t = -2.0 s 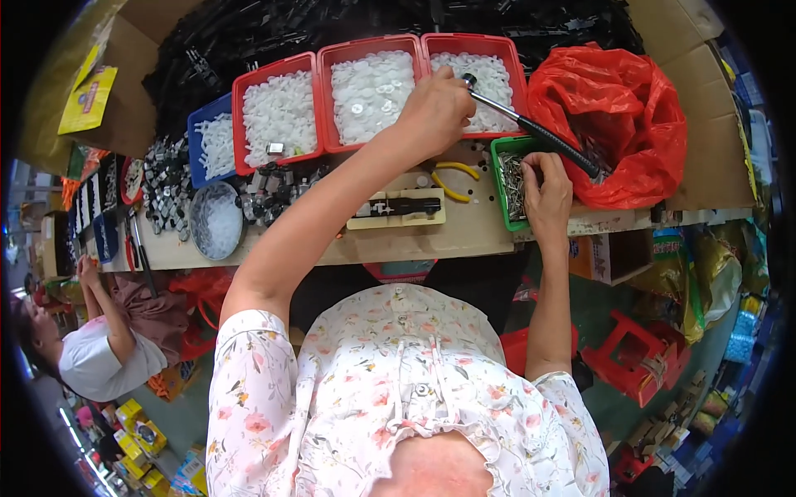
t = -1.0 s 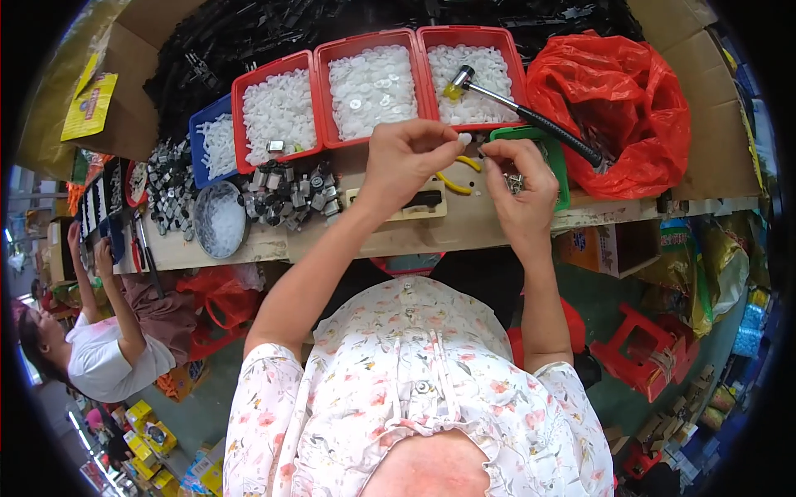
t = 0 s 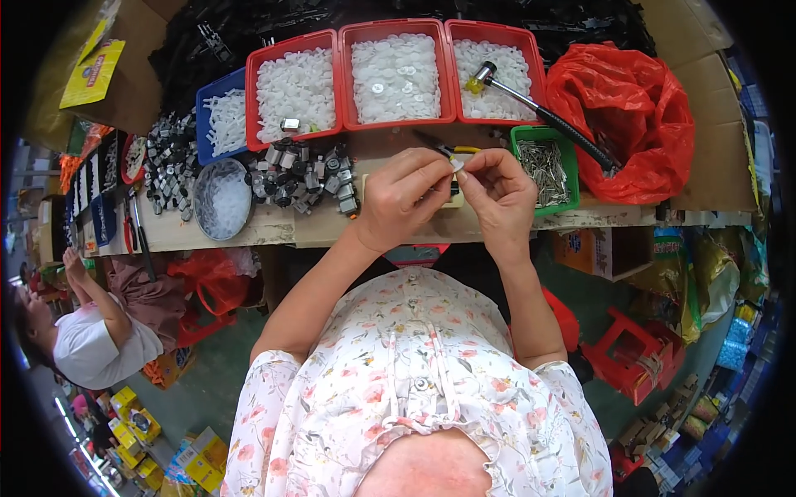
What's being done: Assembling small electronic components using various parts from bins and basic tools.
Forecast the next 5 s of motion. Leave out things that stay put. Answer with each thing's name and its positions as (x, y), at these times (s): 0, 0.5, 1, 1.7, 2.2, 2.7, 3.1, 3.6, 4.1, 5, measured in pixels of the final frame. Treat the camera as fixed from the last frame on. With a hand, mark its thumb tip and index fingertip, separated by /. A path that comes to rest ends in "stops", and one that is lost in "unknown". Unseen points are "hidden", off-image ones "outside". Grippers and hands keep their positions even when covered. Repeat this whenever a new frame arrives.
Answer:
small white plastic gear: (455, 164) (445, 171) (433, 185) (411, 185) hidden hidden hidden hidden hidden hidden
thin metal axle pin: (458, 168) (449, 177) (433, 190) (412, 189) hidden hidden hidden hidden hidden hidden
left hand: (443, 172)/(445, 164) (439, 186)/(439, 173) (432, 202)/(429, 174) (408, 220)/(413, 197) (406, 219)/(413, 197) (404, 219)/(411, 197) (383, 204)/(385, 180) (227, 121)/(224, 111) (233, 111)/(231, 107) (231, 105)/(234, 102)
right hand: (459, 173)/(468, 162) (461, 177)/(459, 167) (444, 192)/(443, 183) (430, 191)/(427, 181) (495, 179)/(490, 162) (603, 130)/(610, 125) (608, 125)/(613, 119) (618, 129)/(612, 113) (575, 143)/(572, 118) (619, 145)/(627, 140)

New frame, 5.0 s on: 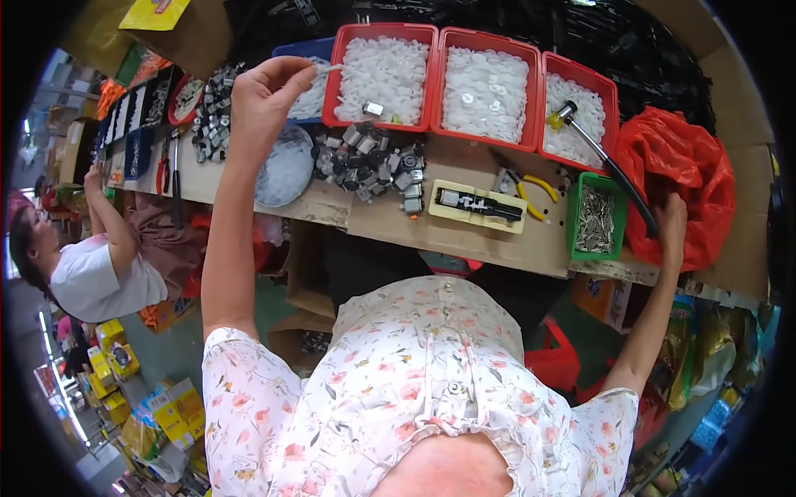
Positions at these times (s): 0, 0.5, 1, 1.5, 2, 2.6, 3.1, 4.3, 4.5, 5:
black plastic housing cover: hidden hidden hidden hidden hidden hidden hidden (561, 19) (586, 31) (470, 202)
white plastic linkage arm: (326, 70) (277, 138) (291, 152) (455, 189) (469, 204) (478, 201) (490, 205) (482, 203) (482, 203) hidden
small gray slider piece: hidden (690, 223) (667, 205) (494, 205) (491, 211) (515, 213) (507, 210) (505, 210) (505, 210) hidden
left hand: (312, 73)/(314, 69) (273, 140)/(272, 136) (286, 160)/(284, 152) (431, 189)/(433, 183) (453, 200)/(456, 197) (465, 209)/(466, 184) (477, 211)/(480, 196) (465, 209)/(470, 189) (436, 197)/(437, 178) (418, 200)/(419, 181)
right hand: (660, 204)/(667, 202) (688, 225)/(691, 220) (669, 208)/(669, 197) (503, 221)/(509, 204) (498, 236)/(502, 211) (523, 231)/(529, 206) (507, 226)/(512, 202) (558, 21)/(572, 25) (560, 33)/(568, 20) (484, 221)/(486, 197)

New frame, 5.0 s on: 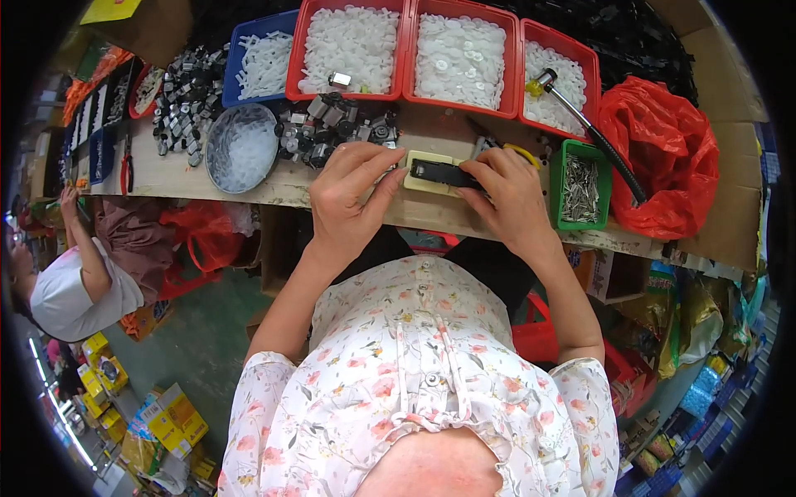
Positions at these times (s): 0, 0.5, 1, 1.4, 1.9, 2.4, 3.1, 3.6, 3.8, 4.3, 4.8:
mallet with yellow tip and black grip: (592, 132) (592, 132) (595, 131) (544, 237) (555, 234) (515, 215) (527, 242) (554, 238) (579, 188) (591, 131) (591, 131)
black plastic housing base: (451, 179) (451, 179) (451, 179) (451, 179) (451, 179) (451, 179) (451, 179) (451, 179) (451, 179) (468, 179) (433, 146)
black plastic housing cover: (451, 174) (459, 172) (460, 173) (460, 173) (460, 173) (460, 173) (460, 173) (460, 173) (460, 173) (469, 175) (430, 142)
left hand: (398, 172)/(398, 152) (437, 187)/(449, 168) (444, 196)/(453, 170) (442, 191)/(453, 166) (454, 207)/(461, 175) (456, 222)/(465, 188) (432, 212)/(443, 187) (452, 204)/(459, 184) (451, 204)/(457, 184) (453, 190)/(468, 163) (464, 155)/(451, 132)
right hand: (467, 193)/(469, 168) (465, 188)/(464, 162) (574, 113)/(580, 101) (531, 217)/(527, 192) (534, 205)/(533, 180) (485, 186)/(480, 158) (502, 218)/(505, 193) (542, 216)/(546, 197) (561, 165)/(565, 149) (549, 151)/(552, 139) (521, 174)/(521, 158)

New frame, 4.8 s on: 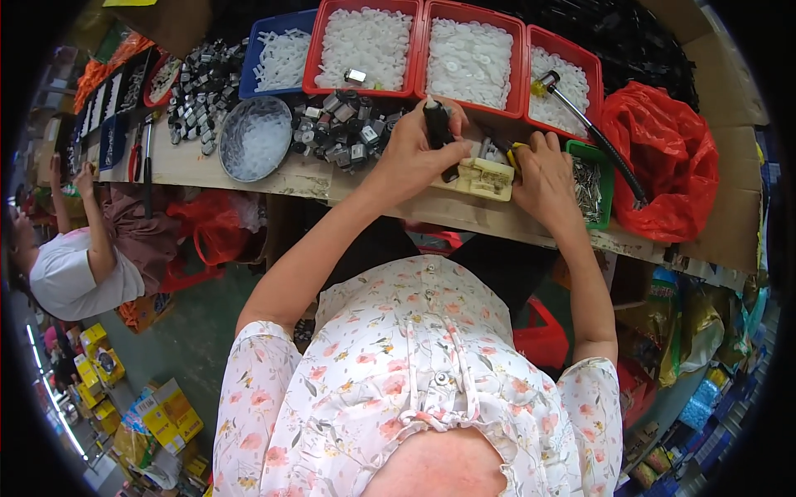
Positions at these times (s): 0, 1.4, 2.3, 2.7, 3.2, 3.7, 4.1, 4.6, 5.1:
yellow-handled pliers: (516, 153) (523, 161) (528, 173) (523, 180) (518, 192) (464, 189) (475, 196) (525, 155) (522, 153)
black plastic housing base: (442, 140) (460, 152) (446, 185) (466, 168) (464, 169) (422, 175) (333, 213) hidden hidden
black plastic housing cover: (439, 138) (459, 150) (444, 185) (465, 165) (463, 167) (420, 176) (330, 214) hidden hidden
left hand: (471, 150)/(459, 129) (474, 147)/(473, 157) (449, 123)/(475, 175) (488, 176)/(479, 183) (485, 173)/(481, 190) (391, 96)/(429, 118) (334, 169)/(354, 193) (339, 129)/(335, 116) outside
right hand: (525, 174)/(525, 158) (540, 192)/(521, 158) (533, 200)/(520, 185) (537, 210)/(514, 174) (535, 215)/(521, 189) (439, 236)/(458, 211) (459, 230)/(474, 207) (524, 168)/(533, 160) (529, 183)/(533, 159)

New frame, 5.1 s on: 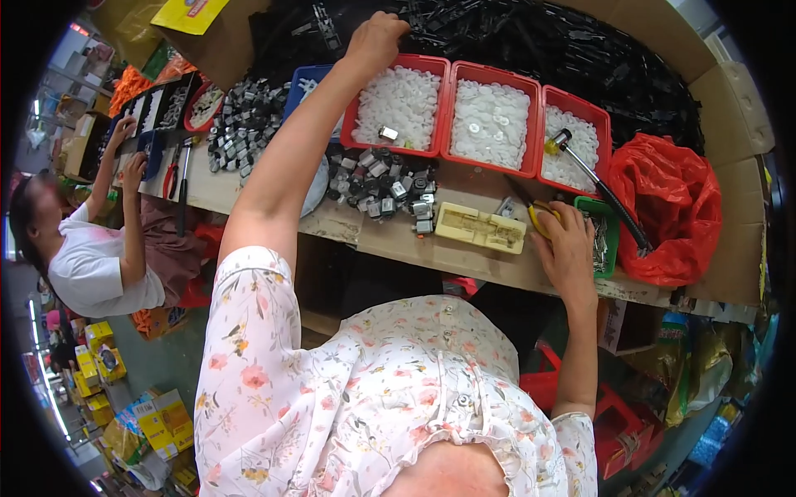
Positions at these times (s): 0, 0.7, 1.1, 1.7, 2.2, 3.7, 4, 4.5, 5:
black plastic housing base: (400, 21) (482, 222) stops
small silver electric motor: hidden hidden (425, 225) (425, 225) (423, 227) (455, 217) stops
white plastic crown gear: hidden hidden hidden hidden hidden hidden hidden (405, 118) (399, 102)
left hand: (394, 37)/(404, 28) (452, 236)/(471, 220) (411, 217)/(418, 204) (393, 235)/(395, 225) (391, 226)/(413, 207) (447, 236)/(453, 216) (447, 237)/(454, 216) (404, 128)/(405, 119) (394, 111)/(391, 103)
right hand: (540, 236)/(545, 214) (494, 234)/(494, 214) (504, 243)/(500, 230) (501, 242)/(493, 227) (431, 234)/(436, 221) (466, 229)/(467, 212) (469, 232)/(469, 214) (594, 235)/(597, 231) (593, 228)/(597, 227)

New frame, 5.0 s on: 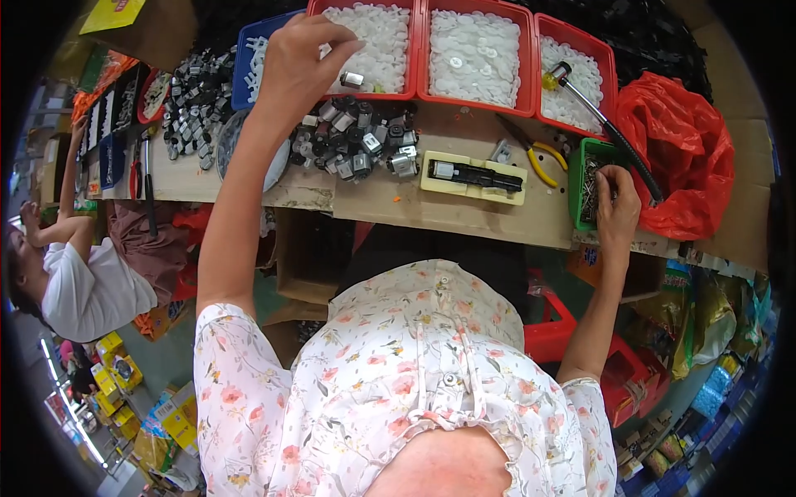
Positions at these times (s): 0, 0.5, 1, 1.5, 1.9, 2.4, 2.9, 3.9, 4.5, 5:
white plastic crown gear: (359, 43) (477, 167) (482, 171) (482, 172) (464, 178) (454, 173) (456, 174) (460, 174) (460, 174) hidden
thin metal axle pin: hidden (492, 166) (491, 173) (486, 177) (467, 179) (457, 175) hidden hidden hidden hidden
flat white plastic gear: hidden hidden hidden hidden hidden hidden hidden hidden (521, 110) (522, 152)
thin metal axle pin: hidden hidden hidden hidden hidden hidden hidden hidden (588, 158) (530, 157)
left hand: (353, 53)/(349, 45) (459, 163)/(473, 167) (464, 166)/(476, 175) (465, 176)/(476, 175) (441, 190)/(443, 168) (443, 202)/(457, 179) (451, 201)/(459, 179) (501, 86)/(505, 88) (517, 108)/(511, 104) (515, 152)/(516, 145)
right hand: (600, 174)/(603, 172) (504, 164)/(502, 162) (494, 172)/(499, 167) (489, 181)/(497, 171) (480, 178)/(479, 167) unknown

